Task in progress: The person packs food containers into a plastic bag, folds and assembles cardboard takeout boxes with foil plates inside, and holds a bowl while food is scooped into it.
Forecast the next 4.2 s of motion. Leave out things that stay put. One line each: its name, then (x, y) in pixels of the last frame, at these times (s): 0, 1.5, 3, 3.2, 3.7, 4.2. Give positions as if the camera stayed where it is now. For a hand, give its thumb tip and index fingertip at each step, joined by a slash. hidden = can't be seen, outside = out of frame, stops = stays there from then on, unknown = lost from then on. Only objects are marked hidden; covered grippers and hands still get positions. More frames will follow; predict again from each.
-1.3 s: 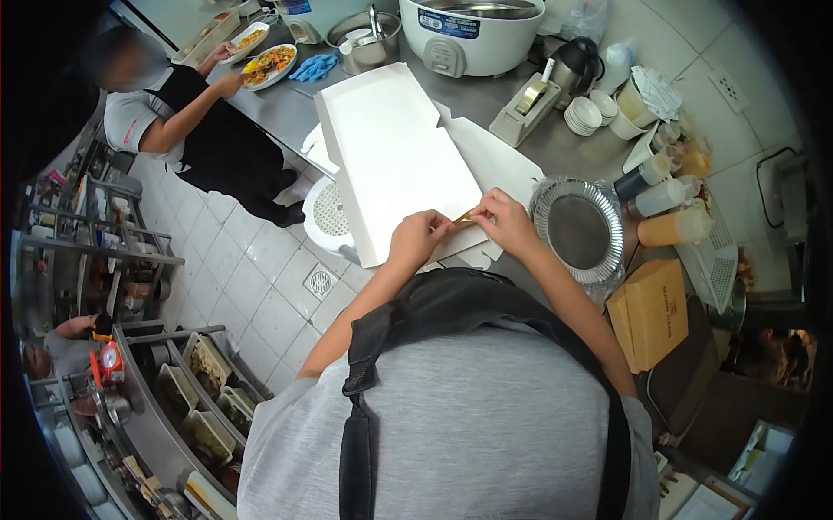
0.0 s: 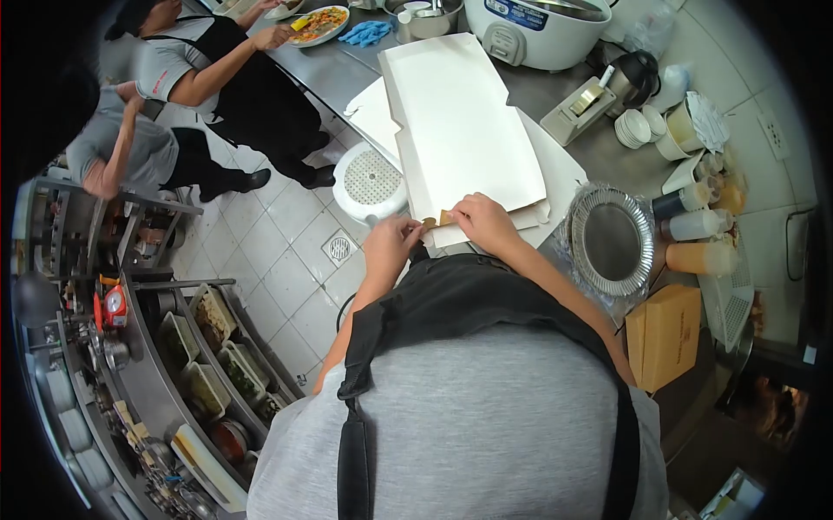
cardboard takeout box, brown outside and white inside: (462, 130) (462, 99) (438, 143) (438, 144) (446, 149) (449, 153)
left hand: (423, 231)/(416, 225) (415, 176)/(409, 146) (454, 197)/(467, 197) (483, 221)/(488, 216) (517, 222)/(507, 222) (517, 221)/(506, 220)
right hand: (453, 215)/(457, 217) (518, 202)/(535, 185) (550, 245)/(558, 209) (529, 252)/(530, 230) (532, 235)/(538, 235) (530, 234)/(535, 235)

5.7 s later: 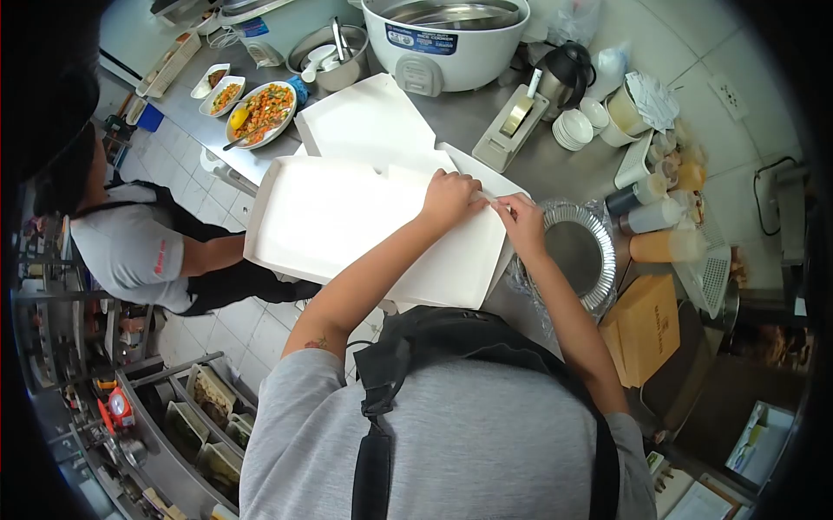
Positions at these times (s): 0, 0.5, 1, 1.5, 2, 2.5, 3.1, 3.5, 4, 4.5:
cardboard takeout box, brown outside and white inside: (377, 229) (378, 232) (372, 242) (364, 154) (418, 199) (424, 199) (422, 197) (420, 204) (424, 219) (426, 236)
round foil plate: (570, 253) (570, 253) (570, 253) (569, 257) (541, 256) (430, 243) (436, 255) stops
left hand: (481, 204)/(473, 194) (449, 193)/(444, 192) (440, 194)/(434, 189) (278, 102)/(285, 100) (343, 181)/(344, 177) (358, 182)/(356, 166) (352, 183)/(349, 167) (354, 204)/(355, 187) (361, 213)/(356, 210) (347, 215)/(369, 210)
right hand: (495, 205)/(498, 201) (501, 212)/(491, 204) (510, 206)/(508, 194) (521, 270)/(542, 251) (548, 259)/(553, 255) (413, 302)/(416, 297) (477, 177)/(482, 172) (478, 200)/(484, 196) (469, 202)/(470, 188) (476, 201)/(463, 188)

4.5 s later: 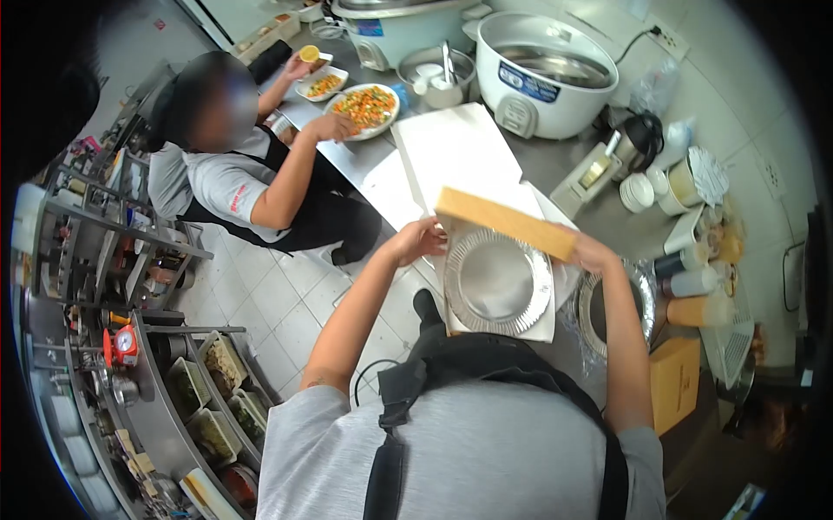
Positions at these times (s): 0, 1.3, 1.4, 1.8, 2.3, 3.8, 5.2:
cardboard takeout box, brown outside and white inside: (502, 260) (494, 251) (499, 240) (507, 231) (509, 230) (693, 390) hidden
left hand: (436, 224)/(454, 225) (471, 293)/(454, 273) (475, 284)/(458, 264) (487, 270)/(459, 239) (491, 270)/(459, 239) outside outside
right hand: (552, 238)/(541, 225) (551, 284)/(546, 280) (556, 278)/(547, 274) (559, 270)/(554, 263) (562, 259)/(559, 268) (673, 430)/(664, 422) (248, 361)/(244, 357)

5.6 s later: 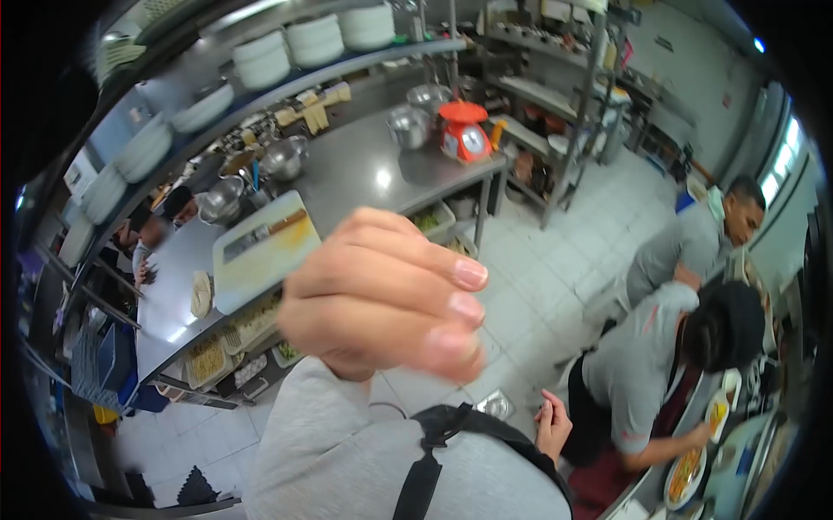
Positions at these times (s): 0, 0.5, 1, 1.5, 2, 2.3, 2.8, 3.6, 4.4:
white square bowl: (366, 13) (366, 13) (366, 13) (365, 0) (371, 3) (418, 17) (596, 464) (635, 474) (638, 485)
metal spoon: hidden hidden hidden hidden hidden hidden (586, 417) (672, 496) (673, 497)
left hand: (489, 370)/(477, 347) (393, 36)/(397, 31) outside (393, 1)/(393, 4) (419, 25)/(419, 28) (460, 80)/(459, 83) (562, 469)/(576, 469) (638, 459)/(636, 459) (641, 470)/(642, 466)
right hand: (547, 402)/(542, 396) (488, 304)/(492, 314) (476, 237)/(470, 241) (471, 228)/(465, 232) (510, 237)/(502, 237) (551, 282)/(541, 275) (592, 491)/(599, 474) (669, 484)/(665, 501) (667, 505)/(669, 500)

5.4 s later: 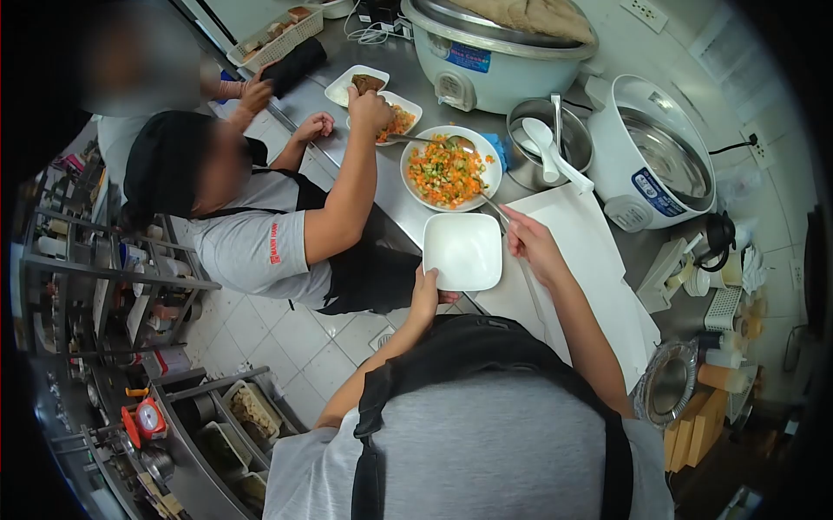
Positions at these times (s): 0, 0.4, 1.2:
metal spoon: (491, 204) (478, 257) (481, 188)
right hand: (512, 224)/(501, 210) (517, 278)/(500, 261) (508, 206)/(494, 192)

